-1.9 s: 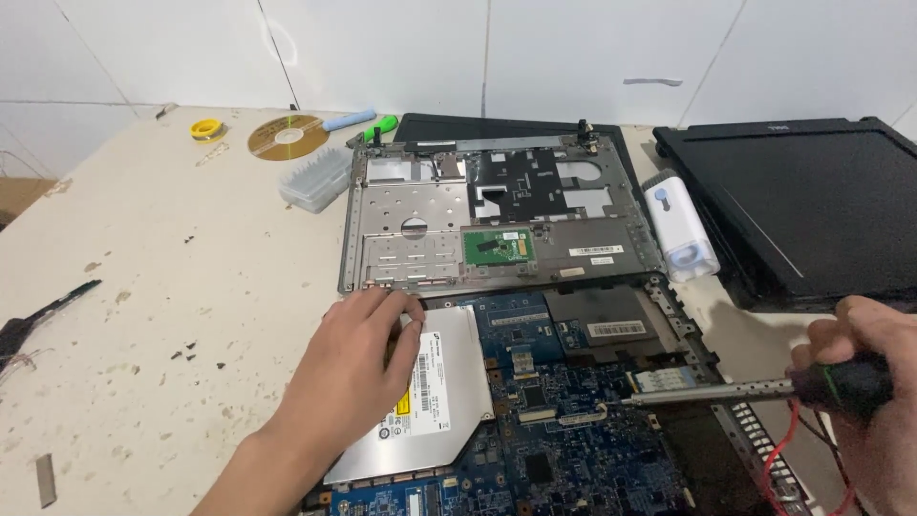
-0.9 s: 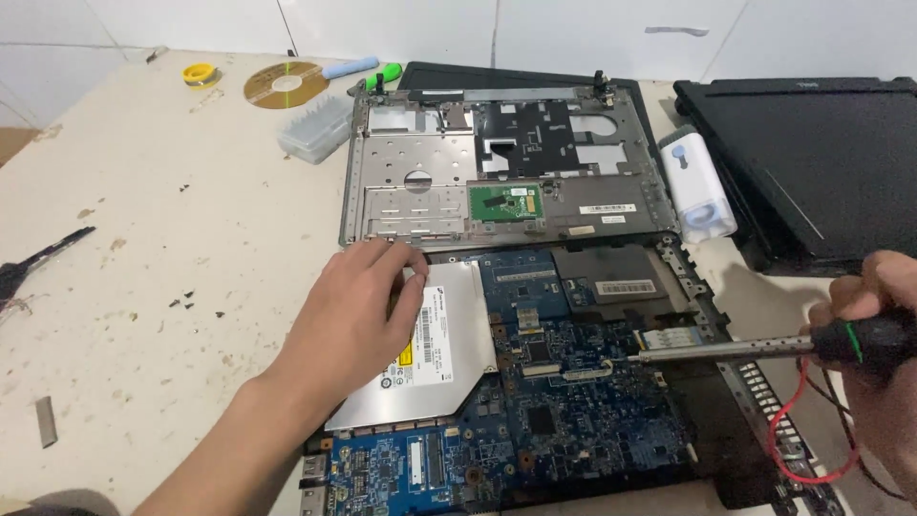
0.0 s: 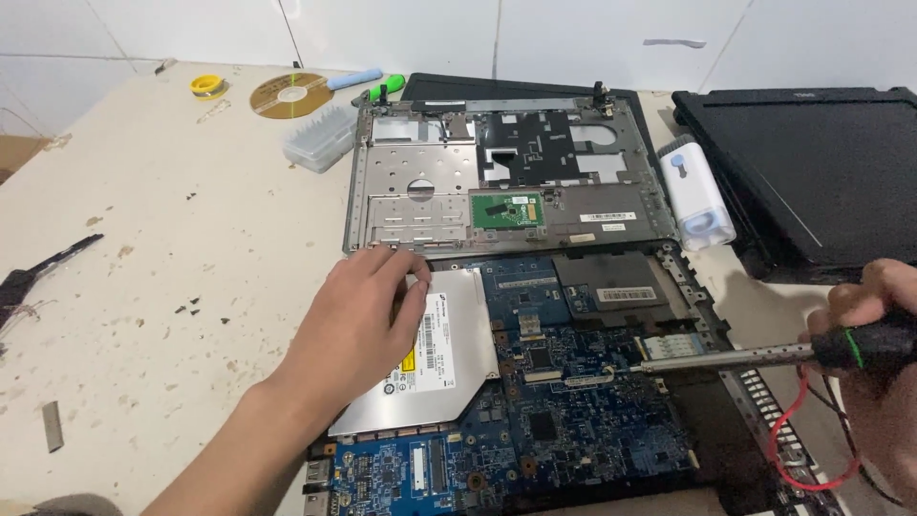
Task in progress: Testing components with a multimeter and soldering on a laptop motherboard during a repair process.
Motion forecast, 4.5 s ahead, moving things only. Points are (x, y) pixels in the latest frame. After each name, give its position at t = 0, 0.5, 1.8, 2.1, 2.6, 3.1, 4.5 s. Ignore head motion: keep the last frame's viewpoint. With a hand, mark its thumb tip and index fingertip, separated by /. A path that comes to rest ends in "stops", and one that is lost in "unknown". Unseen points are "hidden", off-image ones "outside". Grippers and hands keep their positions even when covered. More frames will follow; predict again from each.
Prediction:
soldering iron with black handle: (795, 353) (784, 351) (781, 350) (781, 351) (775, 352) (774, 354) (781, 351)
right hand: (878, 278)/(859, 325) (858, 289)/(867, 327) (853, 284)/(859, 329) (850, 284)/(868, 330) (847, 278)/(871, 328) (833, 299)/(857, 339) (862, 275)/(858, 334)

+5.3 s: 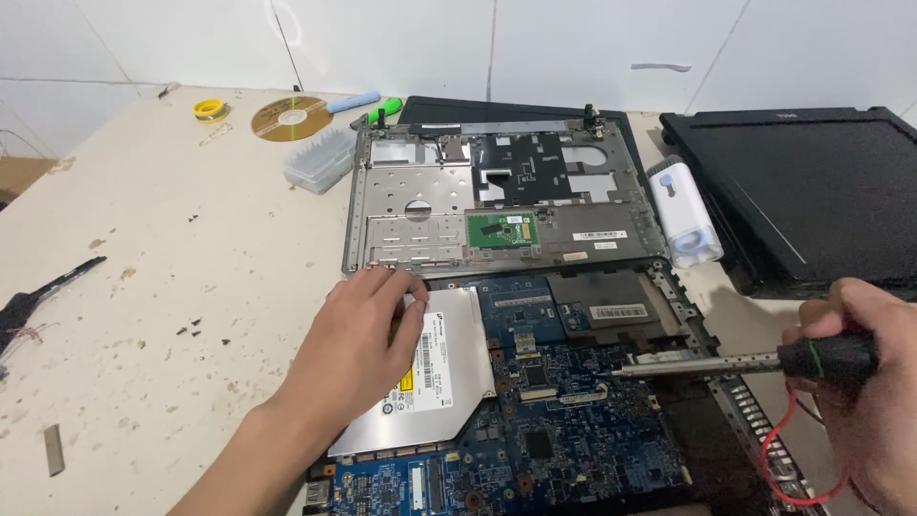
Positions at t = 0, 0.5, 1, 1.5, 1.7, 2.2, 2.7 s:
soldering iron with black handle: (765, 361) (762, 362) (757, 363) (761, 362) (763, 364) (759, 363) (752, 379)
right hand: (809, 350)/(824, 347) (818, 317)/(831, 349) (827, 295)/(841, 343) (829, 298)/(834, 347) (836, 293)/(836, 339) (836, 292)/(829, 339) (819, 303)/(815, 352)

